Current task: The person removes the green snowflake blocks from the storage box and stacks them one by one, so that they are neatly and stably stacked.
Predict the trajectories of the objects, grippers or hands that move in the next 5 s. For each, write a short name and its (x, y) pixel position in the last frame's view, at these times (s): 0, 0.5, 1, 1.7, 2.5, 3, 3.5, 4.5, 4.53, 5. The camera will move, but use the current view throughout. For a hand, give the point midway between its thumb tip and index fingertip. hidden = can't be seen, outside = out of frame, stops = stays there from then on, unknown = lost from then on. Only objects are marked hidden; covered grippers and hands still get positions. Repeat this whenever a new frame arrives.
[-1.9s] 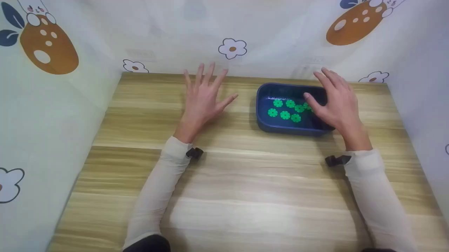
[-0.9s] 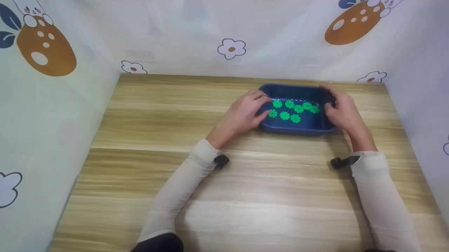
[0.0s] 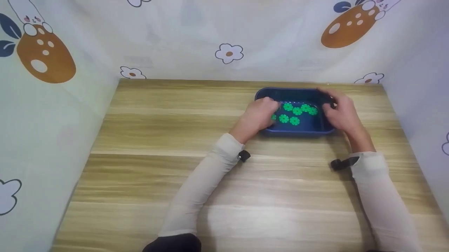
green snowflake block: (273, 117) (274, 118) (275, 118) (277, 114) (278, 117) (279, 118) (279, 118) (278, 103) (277, 103) (260, 99)
left hand: (272, 118) (272, 117) (274, 117) (279, 113) (280, 115) (278, 123) (278, 122) (279, 108) (278, 107) (262, 103)

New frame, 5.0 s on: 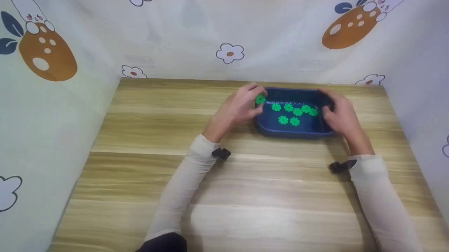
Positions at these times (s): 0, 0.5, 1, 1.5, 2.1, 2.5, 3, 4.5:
green snowflake block: (260, 99) (243, 98) (235, 107) (227, 112) stops
left hand: (262, 103) (245, 103) (235, 110) (226, 115) (222, 117) (224, 117) (237, 107) (280, 118)

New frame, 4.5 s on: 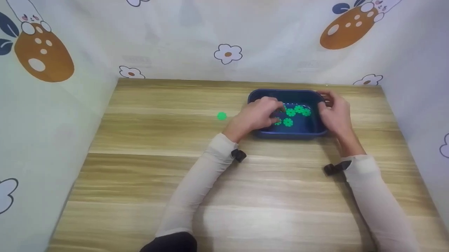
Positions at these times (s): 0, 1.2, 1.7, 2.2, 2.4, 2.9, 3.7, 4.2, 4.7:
green snowflake block: (278, 122) (278, 121) (278, 120) (278, 118) (280, 114) (273, 102) (252, 99) (247, 101) (236, 103)
left hand: (278, 118) (276, 125) (277, 125) (279, 121) (282, 117) (275, 105) (254, 103) (248, 105) (238, 108)

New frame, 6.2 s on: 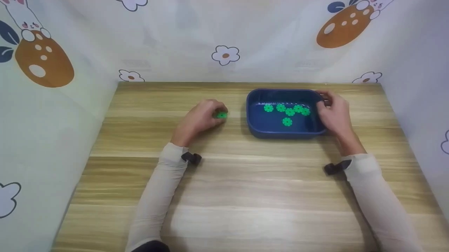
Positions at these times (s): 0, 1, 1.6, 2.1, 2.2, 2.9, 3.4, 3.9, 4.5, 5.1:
left hand: (222, 119) (220, 119) (219, 119) (220, 119) (221, 118) (238, 109) (253, 108) (267, 111) stops

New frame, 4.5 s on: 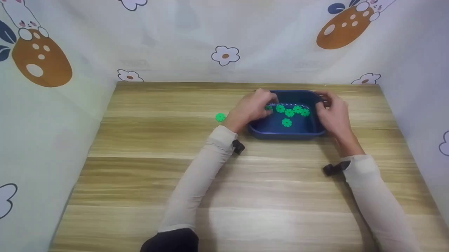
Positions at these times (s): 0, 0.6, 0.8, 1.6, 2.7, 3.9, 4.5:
green snowflake block: (269, 109) (270, 110) (270, 110) (270, 110) (274, 106) (260, 99) (249, 99)
left hand: (271, 110) (269, 111) (268, 112) (269, 114) (275, 110) (262, 104) (252, 103)

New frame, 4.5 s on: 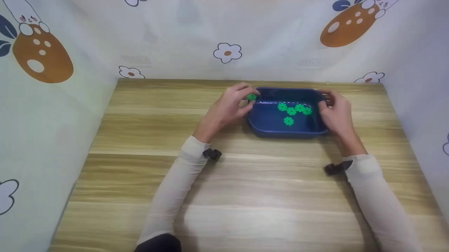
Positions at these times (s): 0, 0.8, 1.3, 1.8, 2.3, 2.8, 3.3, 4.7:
green snowflake block: (251, 97) (239, 100) (228, 104) (221, 112) stops
left hand: (254, 101) (241, 103) (230, 108) (222, 114) (221, 117) (222, 117) (222, 117) (237, 108)

